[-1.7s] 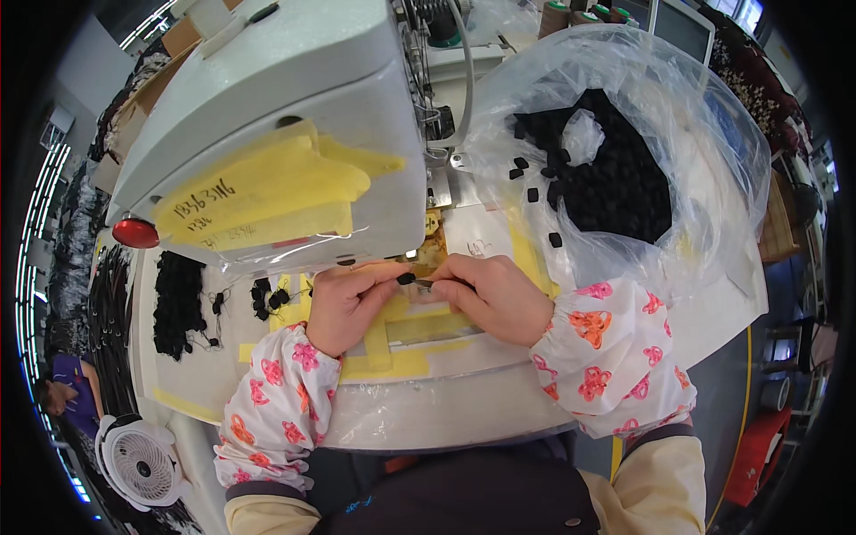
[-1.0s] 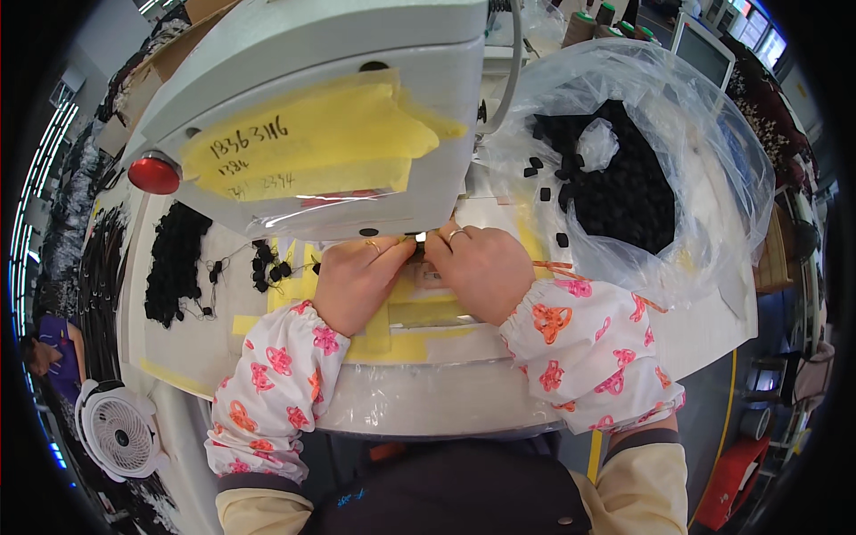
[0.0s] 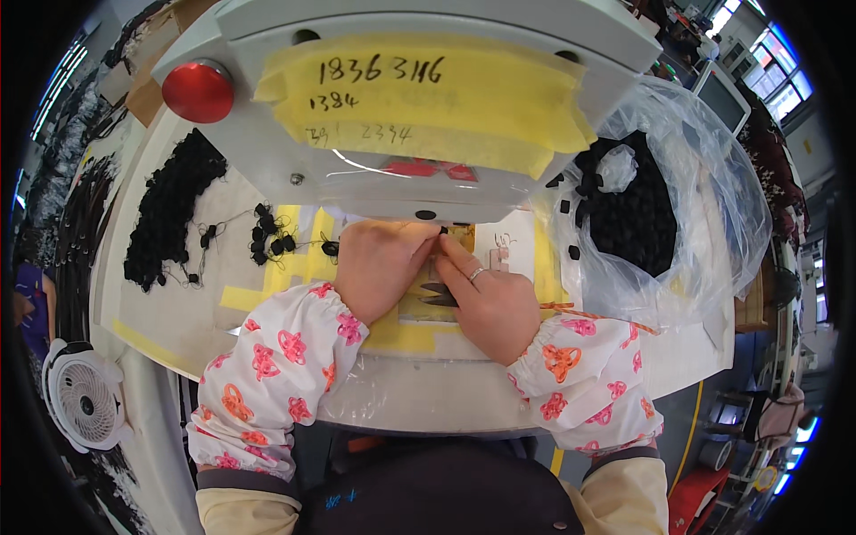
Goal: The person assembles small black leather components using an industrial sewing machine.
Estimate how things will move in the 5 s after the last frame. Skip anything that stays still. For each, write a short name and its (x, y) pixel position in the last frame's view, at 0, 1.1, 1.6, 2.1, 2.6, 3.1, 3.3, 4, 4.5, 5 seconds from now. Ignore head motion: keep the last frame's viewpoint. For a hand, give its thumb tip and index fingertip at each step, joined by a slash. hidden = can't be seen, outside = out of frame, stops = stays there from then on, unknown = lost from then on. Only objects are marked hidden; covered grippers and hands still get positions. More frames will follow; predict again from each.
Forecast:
metal thread snips with orange cord: (445, 294) (444, 297) (440, 297) (447, 291) (472, 258) (432, 325) (491, 248) (465, 247) (451, 254) (457, 231)
small black leather loop: (443, 230) hidden hidden hidden (331, 254) stops
small black leather loop: hidden hidden hidden hidden (451, 255) (452, 259) (453, 260) (426, 250) (434, 253) (445, 236)
left hand: (435, 241)/(435, 231) (415, 246)/(424, 235) (413, 239)/(420, 229) (432, 229)/(428, 212) (434, 282)/(445, 270) (430, 265)/(439, 251) (432, 271)/(439, 253) (412, 252)/(423, 238) (413, 256)/(427, 245) (423, 243)/(434, 234)
right hand: (462, 291)/(449, 264) (463, 288)/(453, 260) (462, 287)/(451, 260) (466, 283)/(456, 257) (451, 266)/(453, 236) (424, 315)/(429, 296) (453, 265)/(459, 255) (468, 258)/(476, 247) (448, 266)/(469, 261) (463, 244)/(482, 237)

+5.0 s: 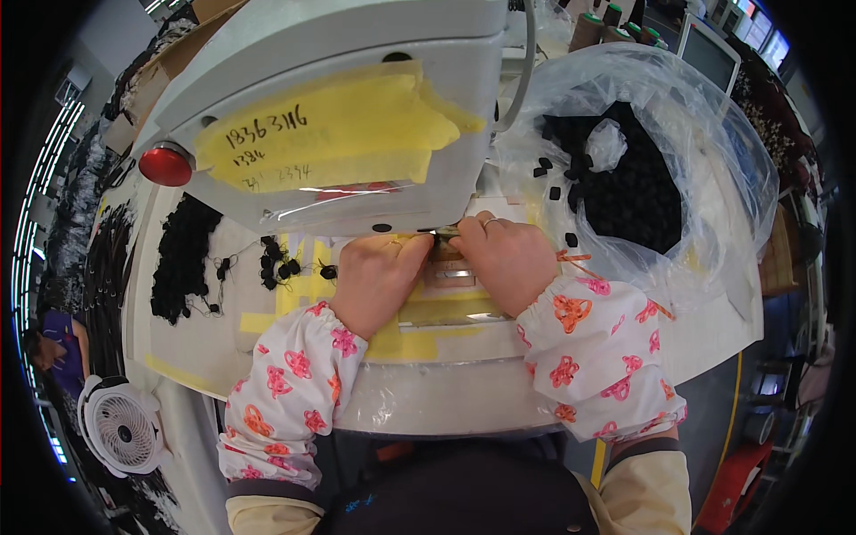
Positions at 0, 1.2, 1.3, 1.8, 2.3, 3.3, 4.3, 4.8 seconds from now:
metal thread snips with orange cord: (448, 235) (436, 307) (434, 308) (437, 310) (432, 310) (535, 199) (459, 252) (464, 255)
small black leather loop: (436, 242) hidden hidden hidden hidden (353, 257) (317, 274) (317, 274)
left hand: (416, 253)/(424, 242) (414, 252)/(412, 246) (413, 256)/(413, 250) (411, 256)/(416, 247) (409, 259)/(411, 254) (338, 269)/(334, 263) (430, 270)/(433, 251) (436, 270)/(435, 256)
right hand: (456, 247)/(473, 238) (454, 290)/(443, 267) (455, 292)/(445, 268) (456, 296)/(444, 267) (451, 295)/(442, 270) (543, 210)/(550, 191) (439, 265)/(450, 249) (445, 266)/(452, 247)

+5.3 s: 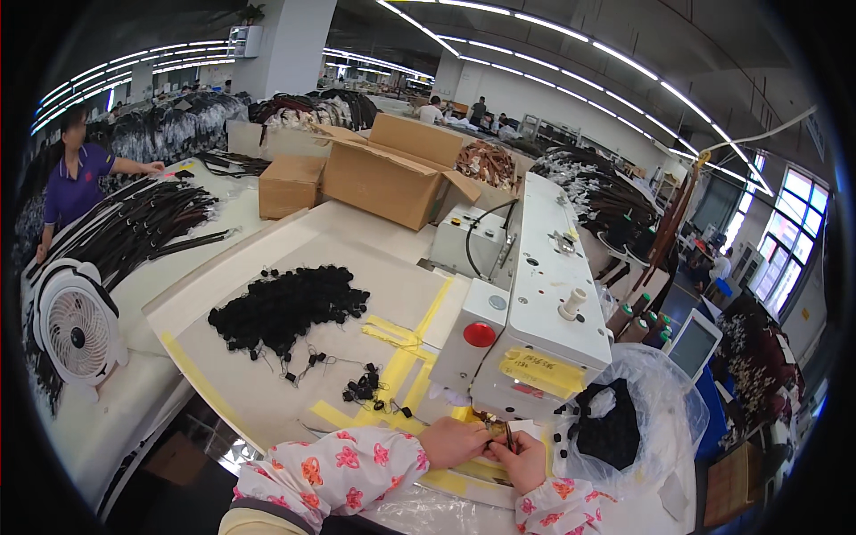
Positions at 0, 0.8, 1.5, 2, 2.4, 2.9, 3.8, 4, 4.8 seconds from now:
metal thread snips with orange cord: (510, 439) (504, 440) (487, 443) (482, 444) (488, 424) (500, 431) (468, 468) stops
small black leather loop: hidden (480, 440) (452, 432) (462, 436) (470, 429) (485, 427) hidden hidden hidden
left hand: (485, 446)/(487, 437) (476, 442)/(483, 435) (450, 429)/(453, 424) (454, 433)/(467, 428) (456, 427)/(471, 424) (464, 430)/(479, 424) (468, 430)/(466, 424) (468, 431)/(465, 427) (459, 433)/(458, 433)
right hand: (493, 446)/(496, 443) (490, 444)/(491, 445) (486, 448)/(484, 442) (480, 450)/(482, 444) (484, 443)/(491, 432) (498, 444)/(510, 432) (483, 460)/(484, 444) stops

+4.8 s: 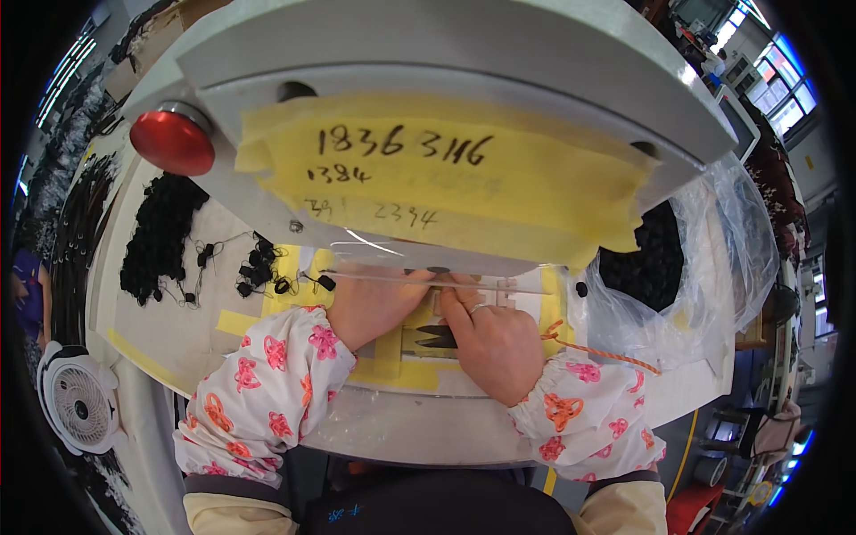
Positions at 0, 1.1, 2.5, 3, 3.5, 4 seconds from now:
metal thread snips with orange cord: (440, 336) (479, 284) (467, 286) (449, 281) (449, 261) (466, 260)
small black leather loop: hidden (448, 296) (432, 279) (439, 282) (443, 274) (453, 265)
left hand: (417, 276)/(416, 276) (433, 311)/(439, 299) (412, 280)/(421, 267) (413, 283)/(425, 276) (417, 274)/(427, 266) (430, 272)/(434, 268)
right hand: (458, 319)/(453, 294) (454, 296)/(456, 271) (470, 294)/(473, 281) (452, 293)/(465, 288) (462, 286)/(469, 271) (471, 276)/(489, 268)

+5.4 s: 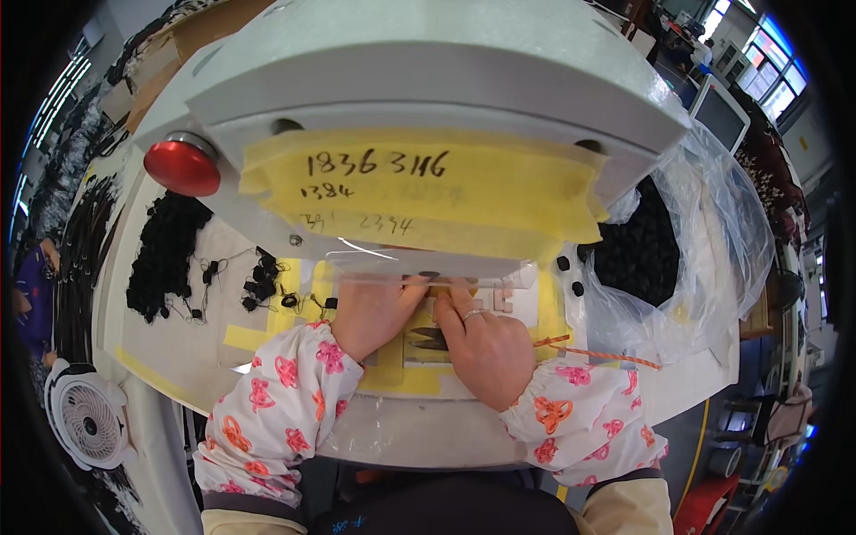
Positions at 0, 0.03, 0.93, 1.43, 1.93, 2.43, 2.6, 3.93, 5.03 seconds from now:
metal thread snips with orange cord: (433, 338) (434, 339) (436, 335) (542, 260) (537, 259) (553, 264) (553, 255) (476, 289) (450, 268)
small black leather loop: hidden hidden hidden (363, 283) (323, 303) stops
left hand: (420, 281)/(416, 272) (421, 280)/(417, 271) (430, 271)/(421, 266) (345, 279)/(338, 289) (415, 271)/(406, 257) (424, 280)/(422, 270) (434, 289)/(439, 271) (411, 289)/(424, 275) (413, 287)/(427, 273)
right hand: (455, 322)/(452, 301) (456, 322)/(453, 302) (458, 326)/(452, 300) (552, 273)/(557, 261) (555, 270)/(559, 259) (564, 277)/(566, 266) (558, 270)/(559, 258) (471, 293)/(472, 294) (454, 288)/(461, 272)

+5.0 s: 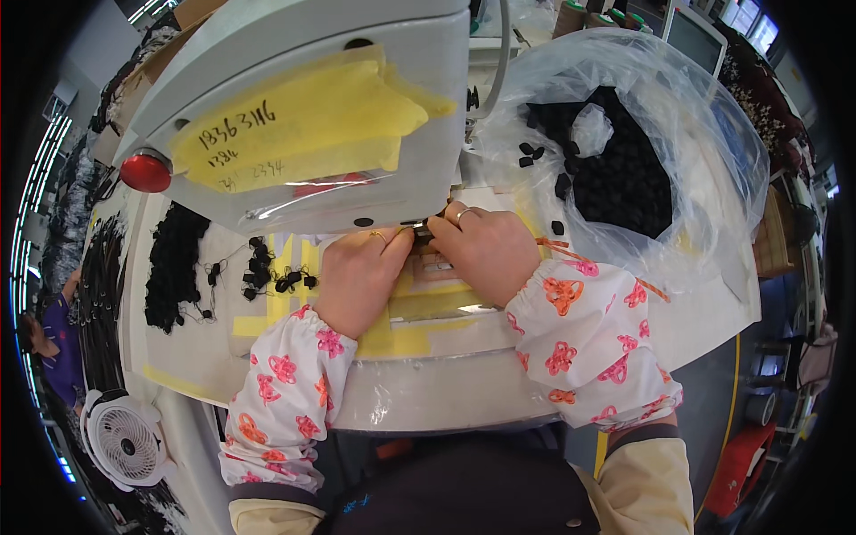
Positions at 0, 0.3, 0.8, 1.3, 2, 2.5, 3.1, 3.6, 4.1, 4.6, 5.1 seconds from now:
metal thread snips with orange cord: (431, 227) (444, 221) (433, 291) (434, 292) (431, 294) (424, 294) (431, 290) (465, 241) (465, 243) (453, 240) (447, 256)
small black leather loop: (419, 237) (423, 231) (412, 232) hidden hidden hidden hidden (314, 282) (314, 282) (314, 282) hidden
left hand: (398, 252)/(408, 235) (406, 249)/(411, 230) (419, 241)/(409, 234) (415, 232)/(406, 227) (405, 241)/(410, 230) (402, 243)/(402, 242) (404, 233)/(399, 217) (432, 289)/(438, 278) (420, 271)/(423, 249) (412, 262)/(412, 248) (397, 252)/(401, 242)
right hand: (439, 247)/(442, 229) (454, 238)/(459, 219) (453, 281)/(439, 261) (452, 275)/(441, 257) (453, 279)/(442, 257) (449, 280)/(439, 258) (449, 281)/(441, 261) (441, 259)/(445, 248) (435, 260)/(440, 252) (436, 255)/(436, 256) (440, 264)/(443, 254)

